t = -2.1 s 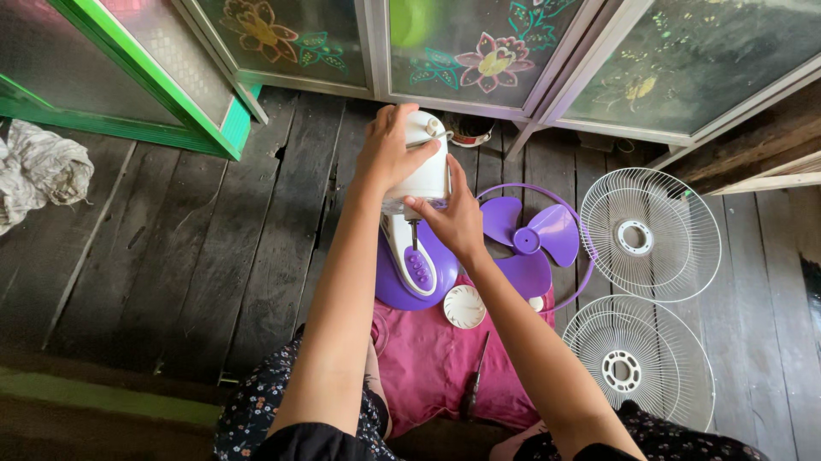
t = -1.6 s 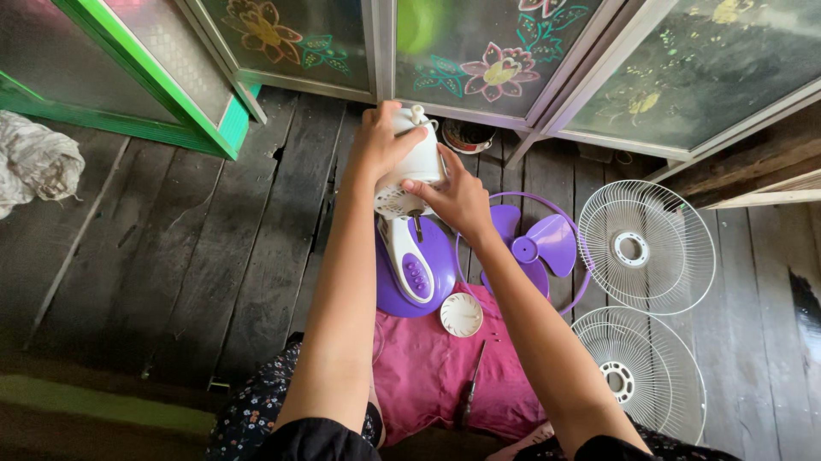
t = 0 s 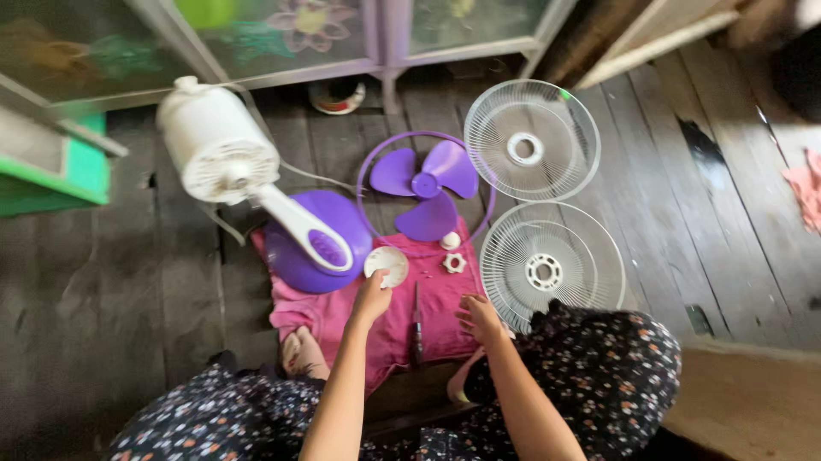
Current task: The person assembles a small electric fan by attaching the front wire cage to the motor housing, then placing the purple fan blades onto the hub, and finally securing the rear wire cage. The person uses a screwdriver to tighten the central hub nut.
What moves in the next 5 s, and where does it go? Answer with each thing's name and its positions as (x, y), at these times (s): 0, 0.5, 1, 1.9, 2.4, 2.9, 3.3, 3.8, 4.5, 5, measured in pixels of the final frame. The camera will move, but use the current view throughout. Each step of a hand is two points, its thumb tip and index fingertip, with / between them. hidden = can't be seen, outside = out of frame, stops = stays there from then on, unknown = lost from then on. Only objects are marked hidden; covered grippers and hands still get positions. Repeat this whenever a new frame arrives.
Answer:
purple three-blade fan propeller: (425, 186) (425, 186) (425, 186) (425, 186) (425, 186) (425, 186) (424, 192) (408, 197) (368, 245) (362, 272)
left hand: (387, 286)/(386, 269) (452, 303)/(449, 290) (406, 279)/(405, 270) (410, 235)/(390, 225) (404, 238)/(392, 238) (438, 207)/(408, 213) (425, 221)/(411, 219) (407, 228)/(399, 226) (372, 276)/(367, 273) (367, 303)/(360, 302)
right hand: (464, 294)/(462, 291) (492, 309)/(488, 316) (504, 324)/(499, 328) (505, 349)/(515, 360) (494, 300)/(498, 294) (444, 290)/(444, 283) (448, 285)/(447, 280) (453, 278)/(451, 272) (462, 334)/(483, 317) (464, 328)/(467, 334)

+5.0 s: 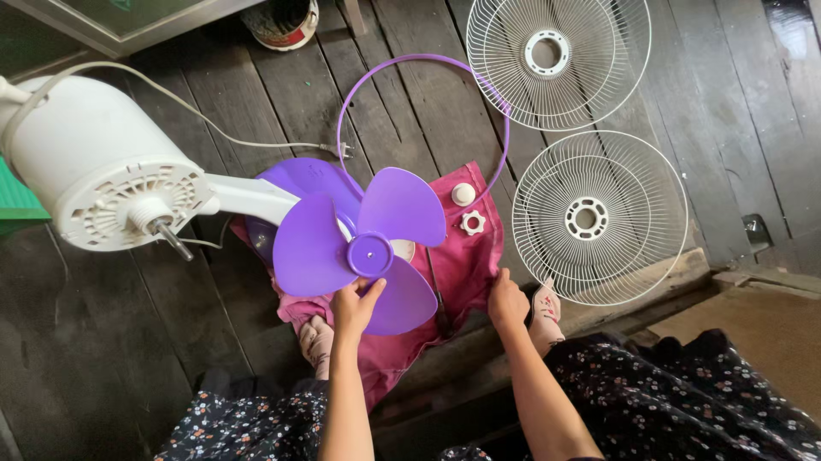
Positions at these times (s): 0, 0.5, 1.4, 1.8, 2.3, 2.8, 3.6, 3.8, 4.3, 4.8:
purple three-blade fan propeller: (369, 255) (432, 266) (445, 286) (445, 285) (430, 263) (371, 210) (425, 231) (449, 249) (424, 254) (373, 174)
pink shirt: (400, 295) (400, 295) (386, 294) (386, 294) (389, 284) (389, 294) (385, 285) (385, 281) (383, 280) (393, 285)
left hand: (383, 282)/(374, 280) (433, 296)/(415, 289) (451, 318)/(438, 309) (450, 316)/(439, 308) (424, 295)/(414, 280) (376, 242)/(373, 233) (439, 256)/(432, 243) (457, 277)/(451, 263) (433, 280)/(427, 267) (382, 195)/(375, 187)
right hand: (499, 277)/(502, 282) (491, 290)/(481, 282) (474, 292)/(471, 293) (477, 283)/(474, 284) (472, 284)/(471, 292) (499, 289)/(501, 296) (472, 279)/(481, 274) (461, 272)/(463, 261) (474, 262)/(479, 258) (502, 290)/(505, 277)

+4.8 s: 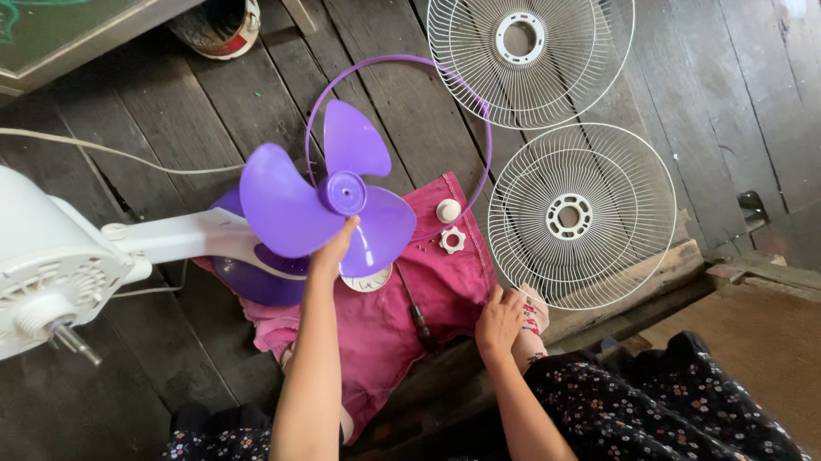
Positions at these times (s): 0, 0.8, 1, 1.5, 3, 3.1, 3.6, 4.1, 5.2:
purple three-blade fan propeller: (344, 193) (367, 136) (339, 134) stops
white wire fan cage with slotted hub: (570, 216) (570, 216) (570, 216) (570, 216) (544, 201) (507, 197) (380, 269) (331, 238) (33, 368)
pink shirt: (378, 307) (378, 307) (380, 308) (353, 311) stops
left hand: (355, 219)/(347, 208) (356, 161)/(344, 153) (372, 180)/(373, 172) (431, 194)/(433, 183) (466, 195)/(474, 170) (427, 189)/(431, 160) (238, 287)/(251, 249) (91, 444)/(11, 432) outside
right hand: (493, 307)/(495, 293) (469, 300)/(480, 281) (474, 295)/(481, 279) (471, 293)/(480, 275) (524, 281)/(534, 288) (512, 273)/(532, 275) (486, 239)/(500, 227) (467, 260)/(455, 270) (255, 270)/(245, 274)

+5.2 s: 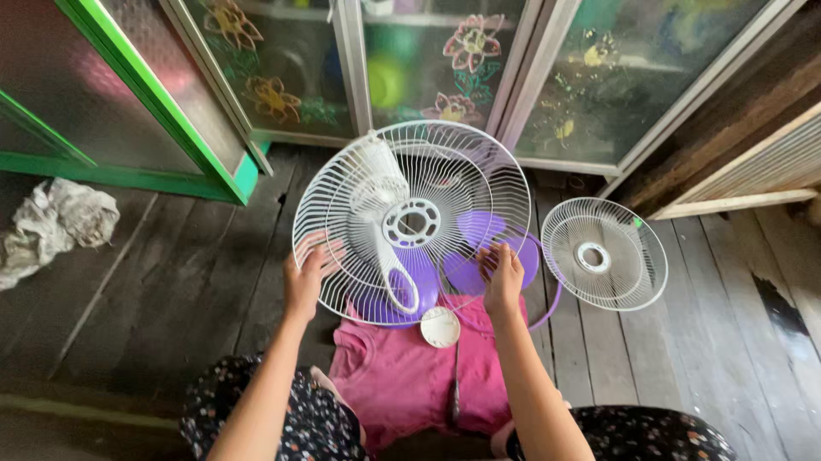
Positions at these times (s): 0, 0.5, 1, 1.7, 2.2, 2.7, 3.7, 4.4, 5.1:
white wire fan cage with slotted hub: (412, 223) (382, 212) (386, 204) (388, 201) stops
left hand: (322, 248)/(328, 234) (297, 243)/(301, 231) (303, 234)/(305, 222) stops
right hand: (506, 246)/(494, 248) (474, 243)/(495, 229) (384, 222)/(392, 221) (388, 223)/(394, 226) (387, 222)/(391, 225) (387, 221)/(390, 224) (387, 222)/(389, 225) (383, 218)/(391, 206) (385, 216)/(392, 183)

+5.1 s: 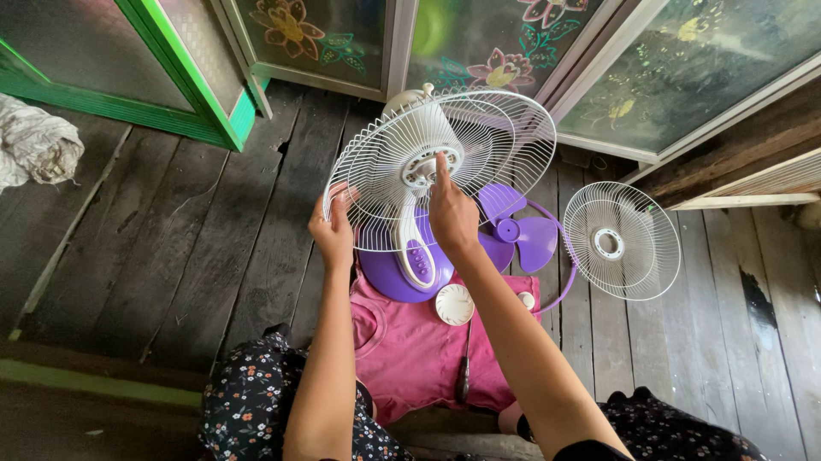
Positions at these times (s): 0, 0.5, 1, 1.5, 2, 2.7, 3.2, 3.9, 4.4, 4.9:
left hand: (338, 195)/(343, 184) (342, 216)/(301, 217) (423, 196)/(435, 211) (434, 173)/(445, 177) (420, 173)/(435, 178) (330, 171)/(298, 144) (335, 167)/(339, 159) (331, 167)/(333, 159) stops
right hand: (433, 189)/(446, 153) (434, 190)/(442, 147) (432, 196)/(437, 147) (440, 193)/(432, 147) (434, 188)/(427, 141) (431, 186)/(437, 146) (434, 187)/(439, 148) (435, 214)/(437, 181) (432, 229)/(429, 188) (488, 267)/(483, 256)

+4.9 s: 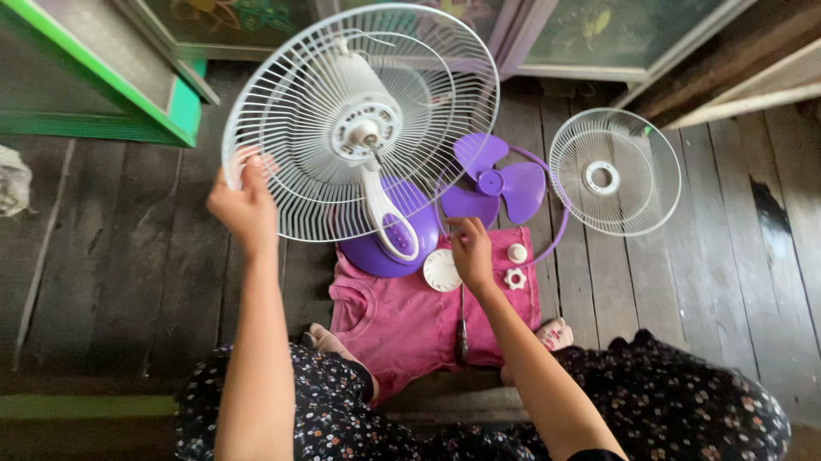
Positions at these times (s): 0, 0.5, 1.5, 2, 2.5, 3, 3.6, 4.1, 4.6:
left hand: (252, 156)/(251, 145) (251, 161)/(252, 151) (254, 164)/(248, 152) (362, 182)/(354, 148) (364, 157)/(358, 127) (360, 154)/(355, 128) (316, 144)/(301, 126) (256, 121)/(249, 111) (255, 118)/(246, 102)
right hand: (456, 233)/(450, 222) (444, 234)/(446, 222) (370, 166)/(372, 121) (374, 166)/(374, 123) (374, 167)/(382, 129) stops

